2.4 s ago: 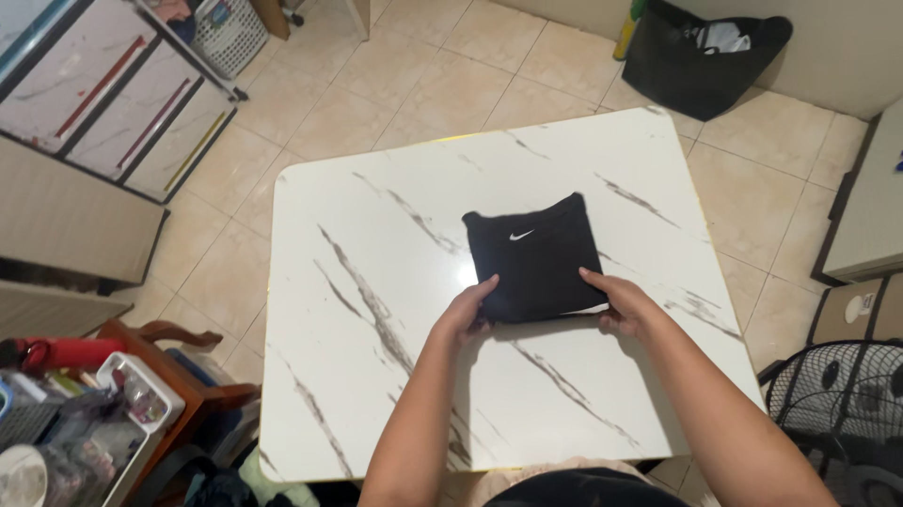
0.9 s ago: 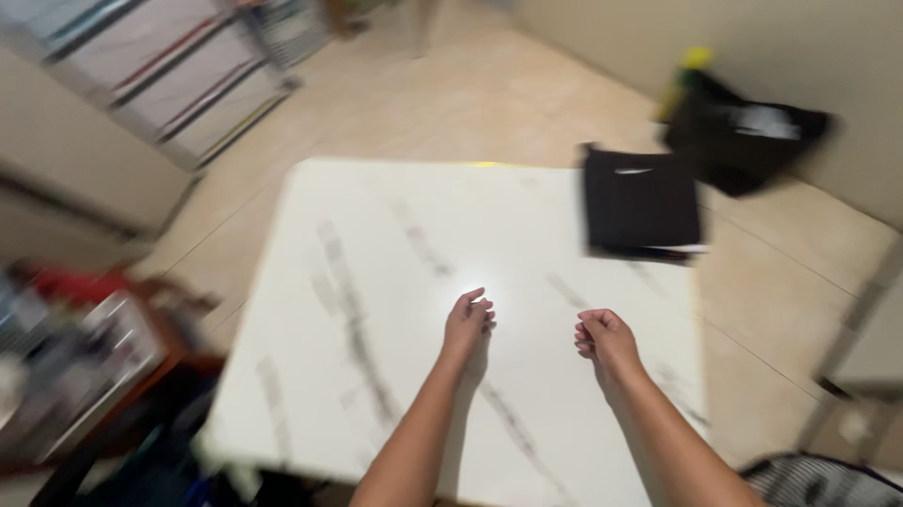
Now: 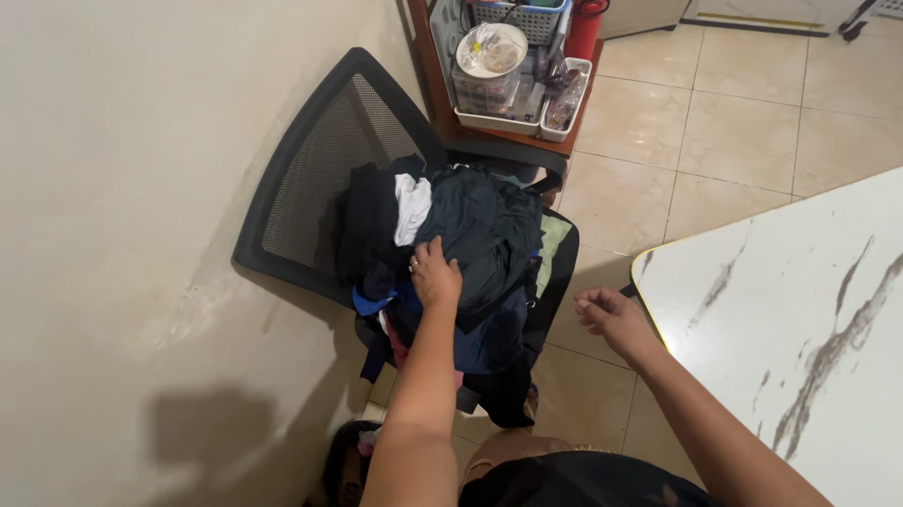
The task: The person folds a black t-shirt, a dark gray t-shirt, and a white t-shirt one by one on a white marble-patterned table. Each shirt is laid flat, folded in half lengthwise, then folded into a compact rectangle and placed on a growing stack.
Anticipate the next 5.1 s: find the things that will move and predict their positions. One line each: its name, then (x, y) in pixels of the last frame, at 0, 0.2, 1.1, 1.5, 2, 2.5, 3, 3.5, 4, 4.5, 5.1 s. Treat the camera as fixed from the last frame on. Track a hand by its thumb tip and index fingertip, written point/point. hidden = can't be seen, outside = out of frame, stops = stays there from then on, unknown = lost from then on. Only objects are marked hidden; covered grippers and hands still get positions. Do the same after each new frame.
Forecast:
dark gray t-shirt: (483, 237) (470, 237) (596, 207) (737, 285) outside (873, 496) (866, 484) (869, 477) outside (837, 431) (810, 422)
left hand: (455, 263)/(440, 243) (447, 261)/(439, 254) (584, 113)/(587, 99) (645, 46)/(635, 39) outside (775, 337)/(786, 332) (806, 305)/(810, 300) (807, 284)/(806, 278) (900, 182)/(901, 177) (799, 239)/(787, 234) (768, 238)/(760, 233)
right hand: (586, 305)/(583, 306) (572, 299)/(569, 300) (613, 270)/(612, 261) outside outside outside outside outside outside (889, 482)/(894, 481) (894, 453)/outside

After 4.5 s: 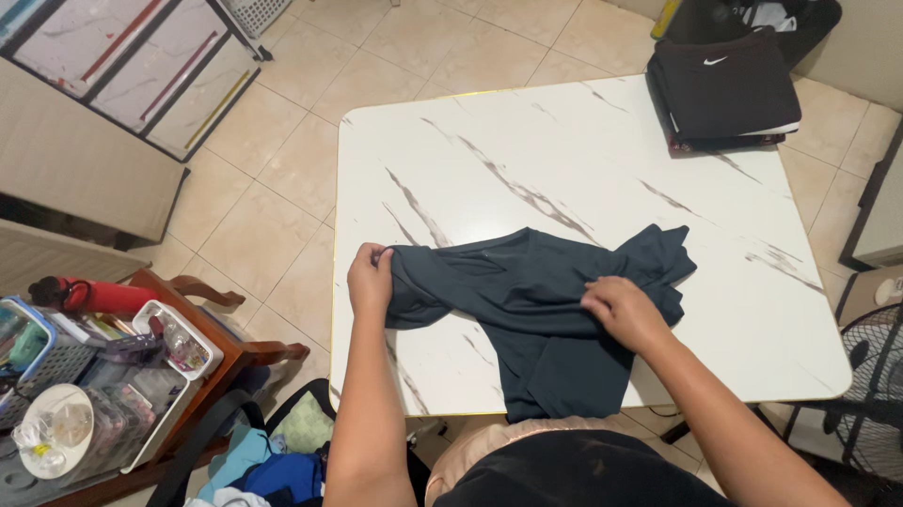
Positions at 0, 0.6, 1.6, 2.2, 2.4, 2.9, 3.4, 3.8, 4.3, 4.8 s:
dark gray t-shirt: (543, 303) (537, 303) (517, 275) (512, 301) (514, 303) (511, 302) (531, 249) (694, 209) (826, 116) (616, 227)
left hand: (389, 249)/(383, 253) (382, 263)/(377, 265) (320, 219)/(318, 220) (346, 224)/(341, 224) (360, 246)/(355, 246) (350, 238)/(345, 239) (323, 143)/(314, 151) (577, 97)/(523, 113) (594, 87)/(569, 106) (392, 326)/(388, 341)
right hand: (583, 300)/(584, 293) (572, 264)/(583, 257) (641, 178)/(644, 173) (595, 274)/(583, 268) (566, 306)/(570, 299) (586, 275)/(582, 272) (765, 105)/(768, 99) outside (698, 9)/(692, 12) (430, 188)/(423, 159)

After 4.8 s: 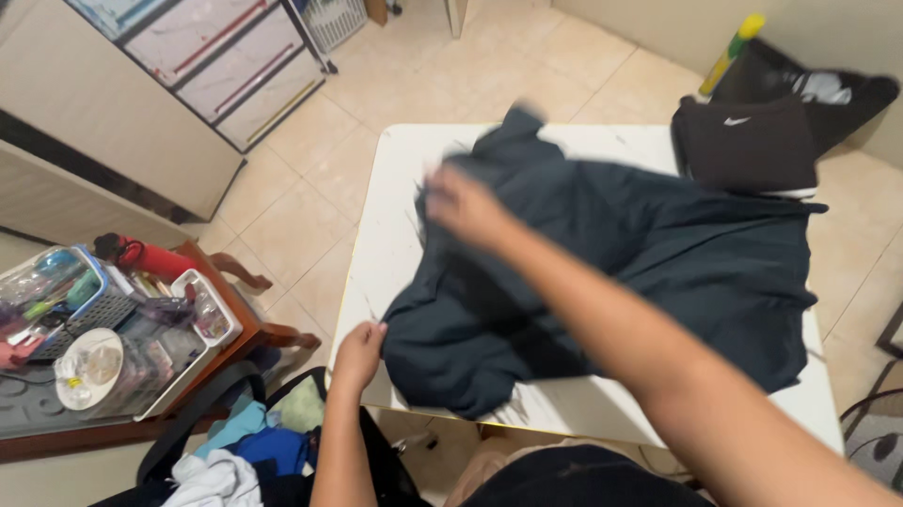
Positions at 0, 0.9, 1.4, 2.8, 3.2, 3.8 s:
dark gray t-shirt: (607, 268) (582, 327) (579, 325) (597, 311) (595, 321) (583, 324)
left hand: (387, 325)/(381, 339) (439, 268)/(425, 244) (411, 250)/(401, 239) (377, 202)/(372, 200) (354, 201)/(351, 198) (405, 235)/(392, 225)
right hand: (439, 204)/(438, 179) (671, 438)/(674, 438) (782, 289)/(795, 302) outside unknown

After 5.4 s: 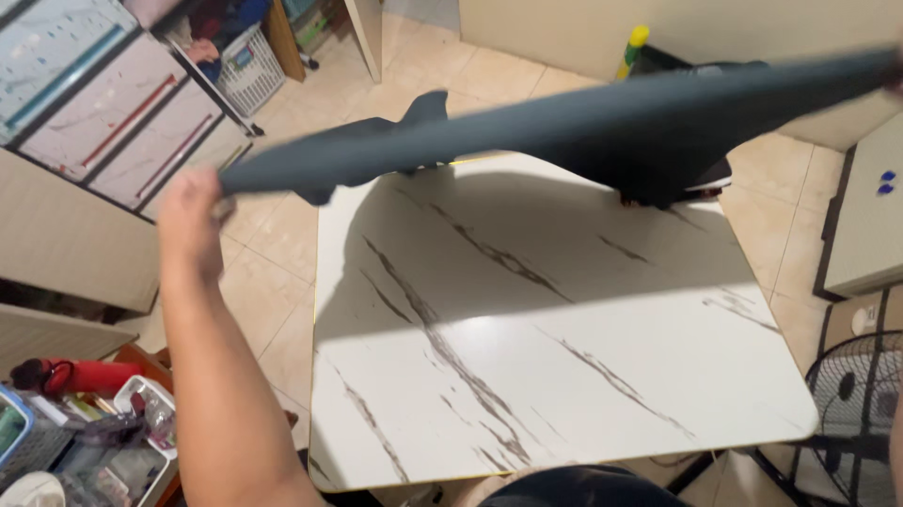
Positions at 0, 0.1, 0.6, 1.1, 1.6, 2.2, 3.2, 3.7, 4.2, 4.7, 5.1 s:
dark gray t-shirt: (543, 130) (529, 190) (531, 260) (533, 284) (531, 282) (536, 292) (543, 290) (539, 278) (547, 286) (536, 288) (532, 292)
left hand: (203, 174)/(213, 178) (264, 242)/(266, 247) (337, 347)/(323, 361) (341, 373)/(327, 384) (335, 386)/(320, 392) (356, 370)/(346, 371) (423, 350)/(395, 325) (399, 278)/(388, 263) (402, 265)/(394, 264) (391, 327)/(395, 317) (380, 367)/(388, 362)
right hand: (871, 100)/(866, 96) (826, 165)/(822, 162) (714, 313)/(715, 307) (732, 313)/(730, 302) (732, 323)/(731, 310) (715, 302)/(716, 287) (671, 337)/(693, 304) (506, 289)/(508, 276) (468, 283)/(478, 253) (473, 309)/(461, 305) (481, 343)/(467, 340)

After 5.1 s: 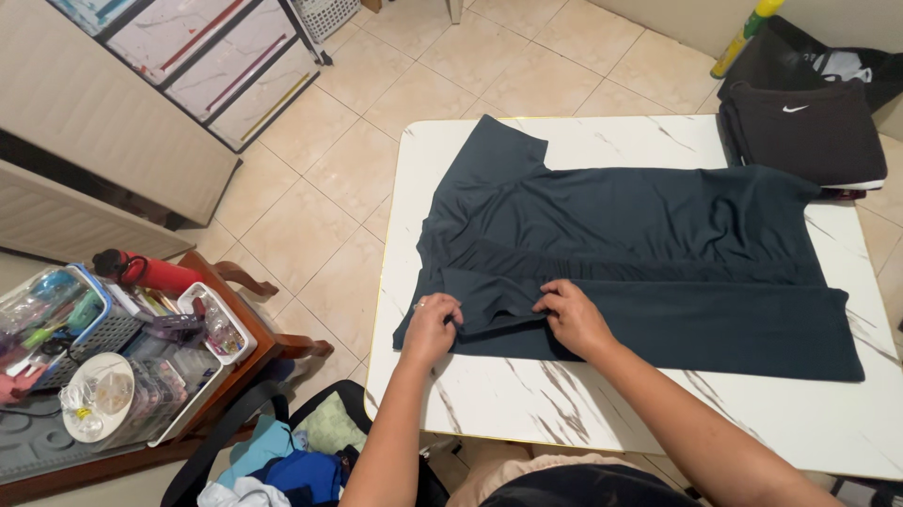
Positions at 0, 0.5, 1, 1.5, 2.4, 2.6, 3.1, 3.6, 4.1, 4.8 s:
dark gray t-shirt: (621, 270) (623, 266) (623, 278) (625, 277) (636, 279) (631, 262) (631, 303) (623, 311) stops
left hand: (447, 324)/(456, 320) (464, 300)/(453, 310) (492, 198)/(485, 200) (480, 172)/(459, 154) (459, 159)/(445, 160) (458, 142)/(448, 139) (443, 288)/(438, 287) (447, 337)/(436, 333) (409, 246)/(399, 263) (444, 346)/(426, 337)
right hand: (554, 315)/(539, 311) (584, 308)/(570, 295) (777, 177)/(783, 168) (772, 200)/(792, 193) (805, 163)/(813, 155) (841, 162)/(838, 158) (833, 320)/(832, 313) (847, 351)/(839, 342) (764, 322)/(763, 310) (532, 307)/(527, 292)

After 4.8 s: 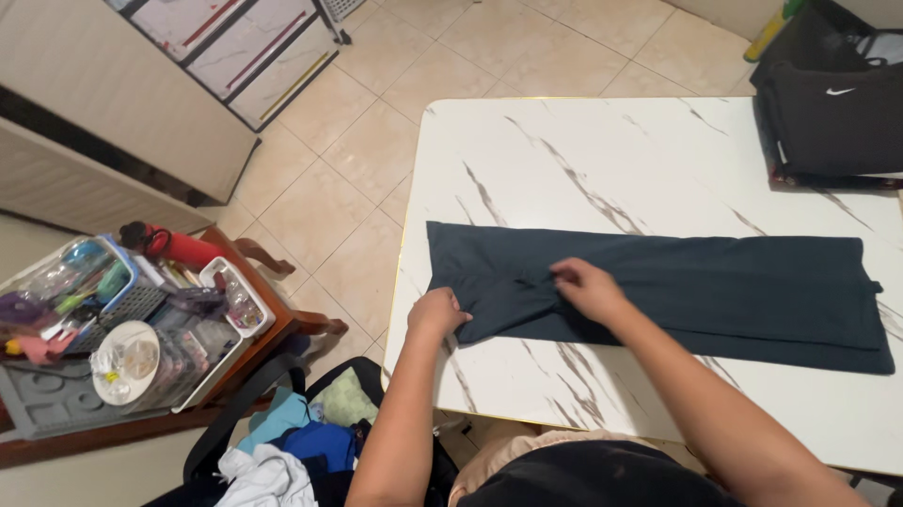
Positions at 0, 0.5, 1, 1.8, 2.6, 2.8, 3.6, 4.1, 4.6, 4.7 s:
dark gray t-shirt: (652, 292) (648, 291) (647, 290) (652, 288) (692, 282) (686, 285) (675, 283) (670, 284) (657, 287) (663, 285)
left hand: (468, 319)/(450, 310) (484, 280)/(456, 241) (462, 286)/(479, 263) (619, 322)/(631, 302) (722, 315)/(725, 302) (711, 328)/(715, 316) (682, 328)/(688, 304) (615, 316)/(622, 306) (605, 320)/(616, 309) (599, 320)/(607, 300)
right hand: (558, 283)/(554, 269) (544, 302)/(550, 253) (550, 308)/(541, 270) (769, 318)/(792, 301) (698, 344)/(693, 344) (717, 303)/(712, 287) (888, 281)/outside (878, 304)/(901, 318) (827, 296)/(848, 291) (845, 287)/(833, 280)

